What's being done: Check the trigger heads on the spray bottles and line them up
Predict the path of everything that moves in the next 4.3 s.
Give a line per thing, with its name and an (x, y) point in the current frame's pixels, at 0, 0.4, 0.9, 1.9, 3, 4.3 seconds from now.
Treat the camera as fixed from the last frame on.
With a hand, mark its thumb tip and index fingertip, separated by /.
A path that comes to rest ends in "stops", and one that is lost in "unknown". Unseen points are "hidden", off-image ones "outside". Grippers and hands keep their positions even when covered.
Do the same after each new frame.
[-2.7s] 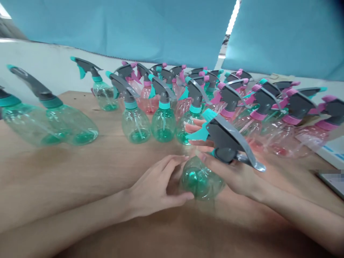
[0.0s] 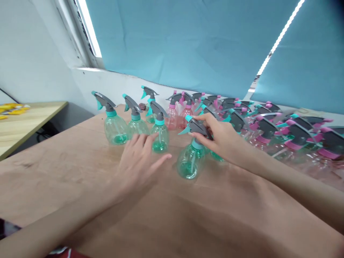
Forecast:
green spray bottle: (193, 151) (213, 169) (246, 183) (269, 180) (270, 183) (274, 180)
left hand: (170, 155)/(160, 137) (224, 204)/(210, 160) (262, 221)/(250, 169) (237, 198)/(234, 167) (230, 190)/(227, 172) (228, 189)/(227, 171)
right hand: (194, 135)/(192, 121) (223, 153)/(220, 135) (265, 183)/(258, 158) (266, 160)/(262, 164) (269, 166)/(278, 173) (270, 163)/(271, 164)

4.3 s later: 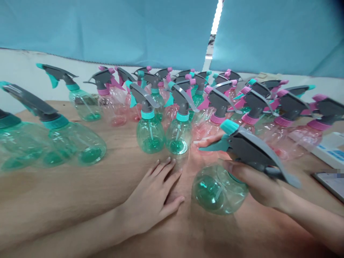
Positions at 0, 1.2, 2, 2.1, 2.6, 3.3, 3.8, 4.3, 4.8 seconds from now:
right hand: (217, 161)/(219, 165) (219, 161)/(209, 163) (219, 161)/(208, 162) (220, 161)/(211, 166) (217, 160)/(205, 158) (219, 153)/(216, 164) (223, 156)/(222, 169) (214, 160)/(202, 143) (215, 162)/(206, 141)

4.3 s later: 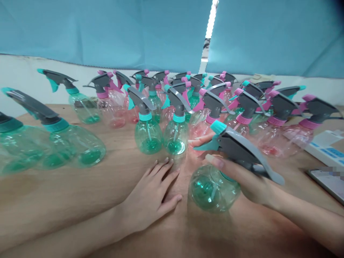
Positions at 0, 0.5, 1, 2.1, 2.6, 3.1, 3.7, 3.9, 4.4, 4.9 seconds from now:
right hand: (208, 159)/(197, 143) (208, 161)/(200, 141) (206, 159)/(197, 141) (207, 160)/(204, 164) unknown

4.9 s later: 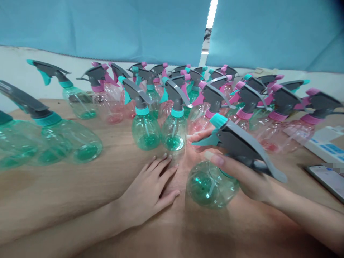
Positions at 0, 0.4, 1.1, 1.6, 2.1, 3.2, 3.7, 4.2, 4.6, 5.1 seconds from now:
green spray bottle: (221, 171) (221, 172) (219, 173) (220, 173) (221, 174) (220, 174) (220, 174) (223, 175) (225, 176) (207, 184)
left hand: (177, 191)/(178, 167) (177, 191)/(178, 167) (176, 191)/(178, 168) (177, 190)/(179, 167) (176, 191)/(178, 167) (176, 191)/(178, 168) (177, 192)/(178, 168) (177, 191)/(178, 168) (177, 191)/(177, 168) (185, 210)/(185, 169)
right hand: (208, 153)/(195, 132) (206, 156)/(194, 142) (205, 167)/(201, 171) (215, 171)/(219, 166) (211, 168)/(217, 174) (211, 166)/(187, 154) (210, 166)/(190, 165) unknown

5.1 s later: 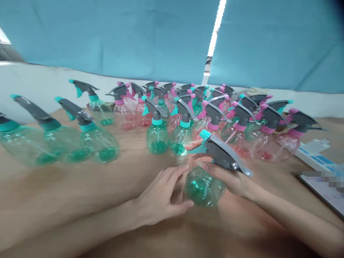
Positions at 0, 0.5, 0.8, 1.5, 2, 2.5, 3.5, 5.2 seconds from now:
green spray bottle: (210, 175) (150, 179) (124, 168) (127, 142) (125, 138) (126, 133) stops
green spray bottle: (157, 130) (157, 130) (157, 130) (157, 130) (157, 130) (157, 130) (157, 153) (220, 173)
left hand: (191, 203)/(191, 169) (160, 205)/(152, 164) (134, 196)/(130, 158) (121, 191)/(122, 170) (128, 200)/(132, 178) (126, 195)/(131, 178) (142, 190)/(136, 162) (183, 194)/(184, 170)
right hand: (200, 163)/(188, 153) (124, 171)/(131, 159) (115, 174)/(125, 155) (121, 141)/(136, 135) (121, 137)/(135, 130) (140, 133)/(146, 128) (149, 134)/(165, 138) (212, 155)/(220, 161)

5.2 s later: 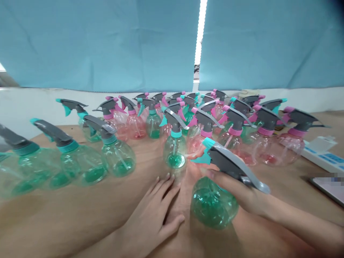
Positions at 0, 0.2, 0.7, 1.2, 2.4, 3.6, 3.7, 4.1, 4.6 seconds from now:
right hand: (207, 170)/(216, 177) (207, 171)/(218, 178) (207, 174)/(217, 184) (206, 174)/(198, 175) (213, 172)/(213, 178) (209, 175)/(198, 173) (209, 175)/(196, 169) (210, 175)/(203, 184) (209, 175)/(211, 185)

